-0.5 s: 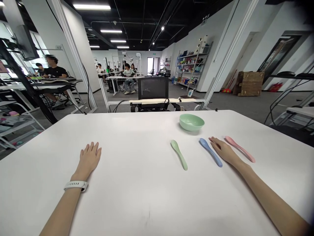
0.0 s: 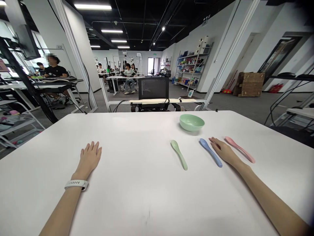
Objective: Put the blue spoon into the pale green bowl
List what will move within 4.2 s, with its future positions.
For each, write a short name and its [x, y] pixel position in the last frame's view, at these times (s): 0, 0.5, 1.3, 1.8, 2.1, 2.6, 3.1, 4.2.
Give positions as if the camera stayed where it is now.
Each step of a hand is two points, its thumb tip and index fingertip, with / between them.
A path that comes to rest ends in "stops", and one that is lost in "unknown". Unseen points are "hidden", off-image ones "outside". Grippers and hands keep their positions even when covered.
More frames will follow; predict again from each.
blue plastic spoon: [211, 151] [211, 151] [216, 142] [196, 121] [194, 125] [198, 125] [198, 125] [196, 125]
right hand: [211, 143]/[207, 141] [213, 142]/[208, 140] [209, 137]/[212, 136] [196, 123]/[196, 119] [195, 125]/[193, 120] [212, 132]/[208, 128] [210, 145]/[205, 142] [195, 124]/[196, 126]

